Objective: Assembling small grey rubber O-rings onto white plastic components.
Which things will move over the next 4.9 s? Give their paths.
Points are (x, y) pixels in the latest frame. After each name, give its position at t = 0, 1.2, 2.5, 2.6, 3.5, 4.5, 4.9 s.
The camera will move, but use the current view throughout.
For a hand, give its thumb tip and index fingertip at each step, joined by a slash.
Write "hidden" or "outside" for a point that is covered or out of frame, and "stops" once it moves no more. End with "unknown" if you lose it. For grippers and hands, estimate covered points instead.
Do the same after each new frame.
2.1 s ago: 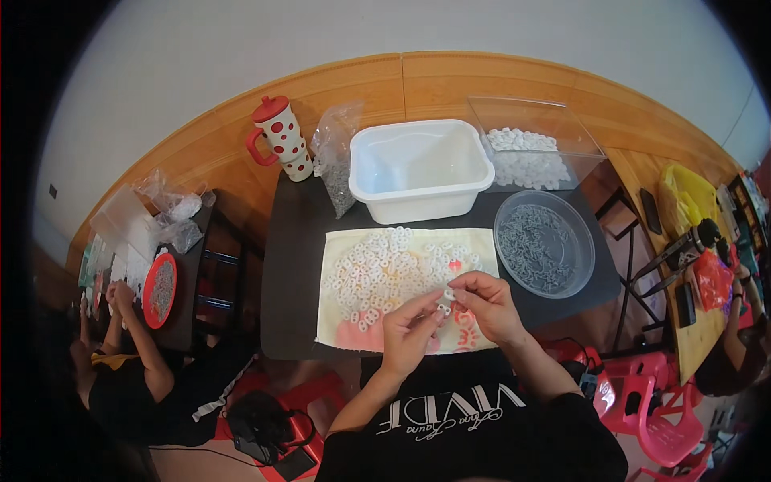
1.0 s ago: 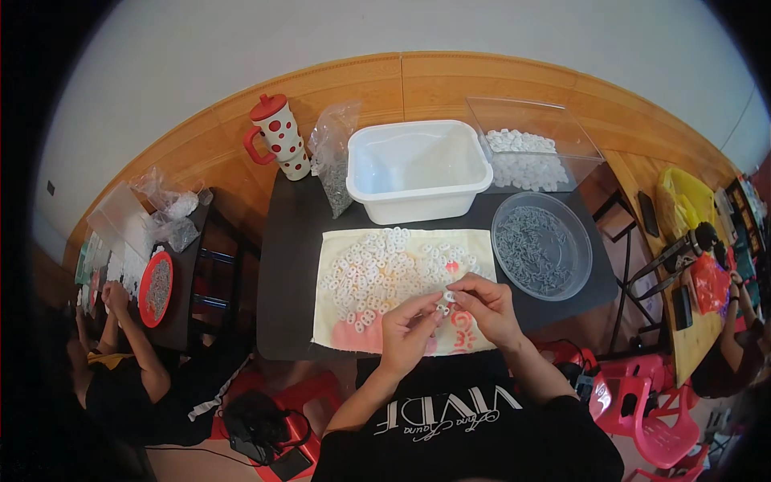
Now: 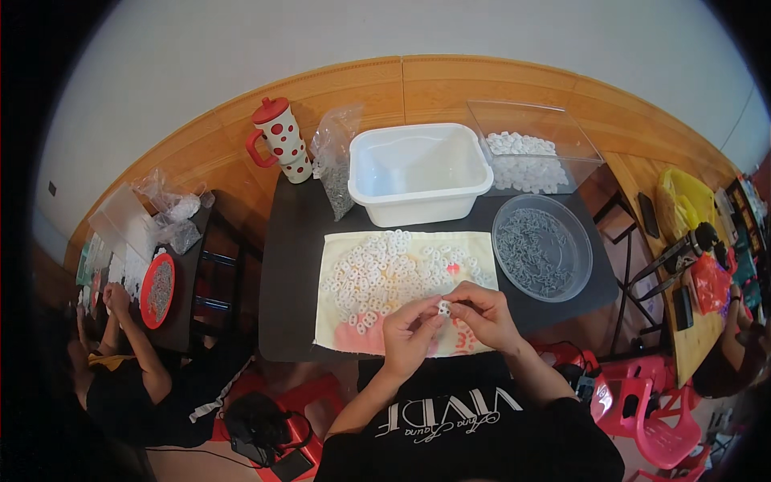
white plastic component base: (443, 311) hidden (444, 315) (445, 314) hidden hidden (537, 130)
white plastic component cap: (445, 307) hidden (445, 313) (445, 312) hidden hidden (537, 129)
left hand: (438, 317)/(437, 297) (428, 318)/(430, 313) (446, 323)/(446, 304) (447, 321)/(445, 302) (427, 319)/(436, 311) (430, 320)/(437, 305) (434, 311)/(436, 298)
right hand: (452, 310)/(444, 301) (449, 328)/(442, 319) (455, 311)/(451, 306) (455, 310)/(450, 305) (452, 322)/(446, 314) (449, 328)/(448, 318) (549, 145)/(548, 142)

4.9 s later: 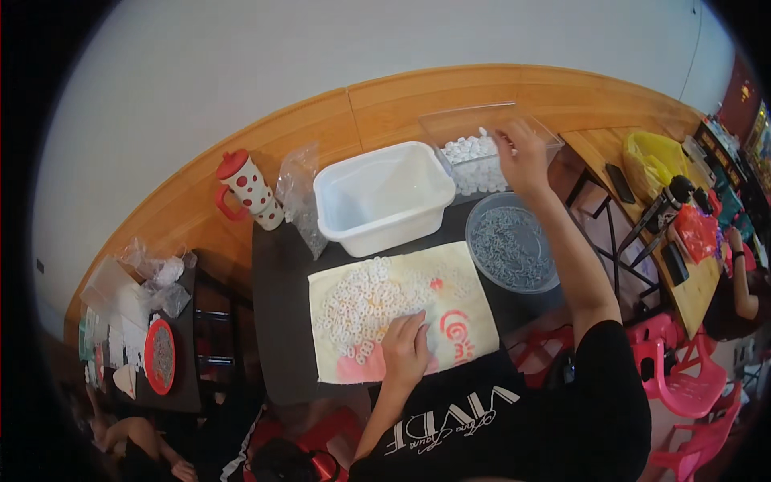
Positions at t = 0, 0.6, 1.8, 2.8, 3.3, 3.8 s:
right hand: (498, 144)/(497, 141) (445, 291)/(432, 286) (438, 320)/(435, 315) (521, 235)/(522, 231) (442, 318)/(440, 314) (438, 322)/(435, 317)

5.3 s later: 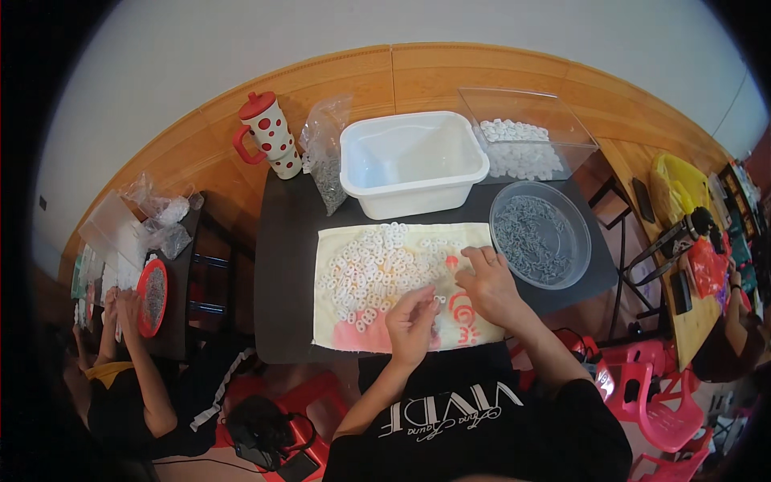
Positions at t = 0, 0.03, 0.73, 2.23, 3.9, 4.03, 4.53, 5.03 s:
left hand: (434, 304)/(432, 289) (434, 304)/(432, 290) (432, 303)/(430, 289) (436, 305)/(433, 289) (429, 311)/(438, 304) (429, 312)/(436, 308) (434, 312)/(439, 297) (444, 307)/(446, 294)
right hand: (467, 283)/(465, 274) (466, 284)/(464, 276) (459, 299)/(465, 293) (449, 293)/(447, 288) (454, 317)/(448, 311) (453, 319)/(447, 312) (464, 304)/(461, 299) (540, 175)/(538, 171)

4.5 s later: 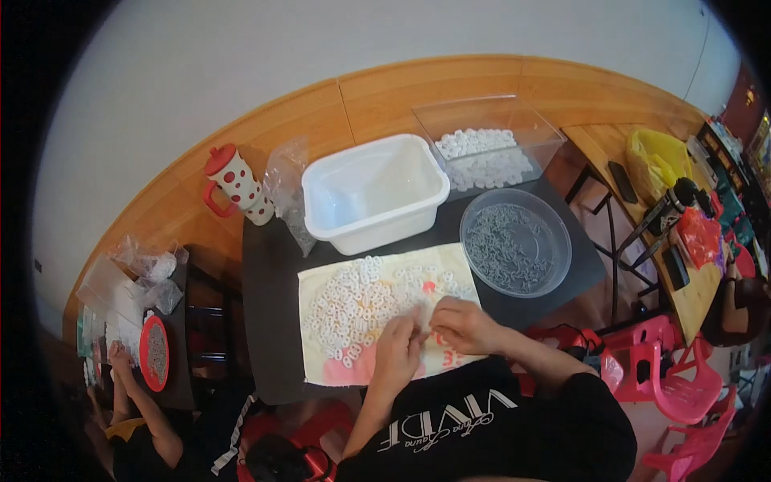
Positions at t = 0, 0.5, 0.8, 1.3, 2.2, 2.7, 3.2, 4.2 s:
left hand: (420, 336)/(423, 321) (428, 330)/(429, 318) (430, 332)/(429, 320) (443, 298)/(442, 289) (425, 315)/(429, 303) (435, 321)/(434, 308) (436, 327)/(436, 313) (405, 314)/(413, 303)
right hand: (447, 325)/(442, 322) (506, 182)/(504, 179) (507, 235)/(494, 225) (508, 253)/(505, 248) (533, 246)/(525, 241) (512, 232)/(509, 231) (463, 306)/(462, 306) (453, 317)/(454, 314)

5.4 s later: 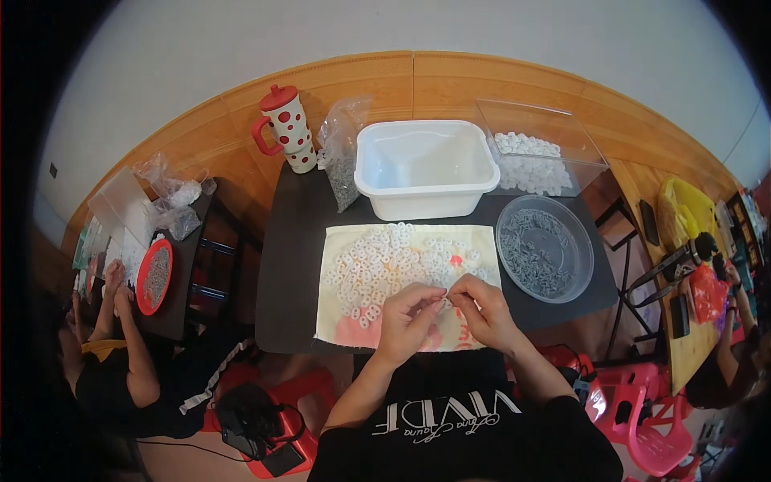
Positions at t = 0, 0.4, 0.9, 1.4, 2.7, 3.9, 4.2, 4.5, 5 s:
white plastic component base: (447, 301) (447, 300) (442, 304) (417, 298) (439, 307) (435, 304) hidden hidden hidden
left hand: (438, 303)/(444, 292) (439, 303)/(445, 292) (433, 304)/(436, 294) (407, 301)/(411, 292) (431, 310)/(433, 294) (428, 308)/(434, 294) (425, 317)/(431, 307) stops
right hand: (455, 299)/(456, 297) (455, 300)/(456, 297) (453, 299)/(453, 295) (441, 314)/(442, 308) (447, 301)/(446, 298) (445, 308)/(441, 303) (446, 320)/(439, 313) stops

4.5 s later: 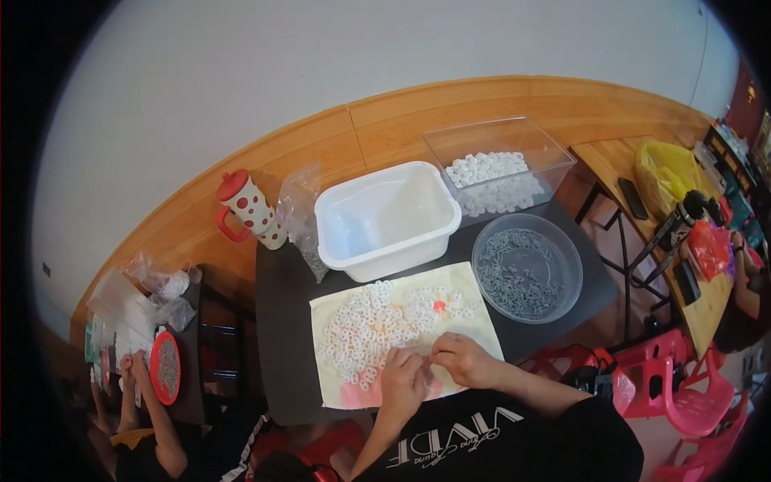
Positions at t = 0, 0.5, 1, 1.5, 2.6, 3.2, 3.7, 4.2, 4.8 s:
left hand: (421, 366)/(424, 362) (423, 366)/(425, 361) (383, 383)/(385, 380) unknown
right hand: (443, 365)/(434, 362) (443, 368)/(435, 363) (510, 158)/(510, 156) (543, 263)/(538, 260) (539, 267)/(535, 261) (540, 265)/(533, 262) (531, 266)/(536, 265) (478, 338)/(478, 335) (451, 341)/(451, 341)

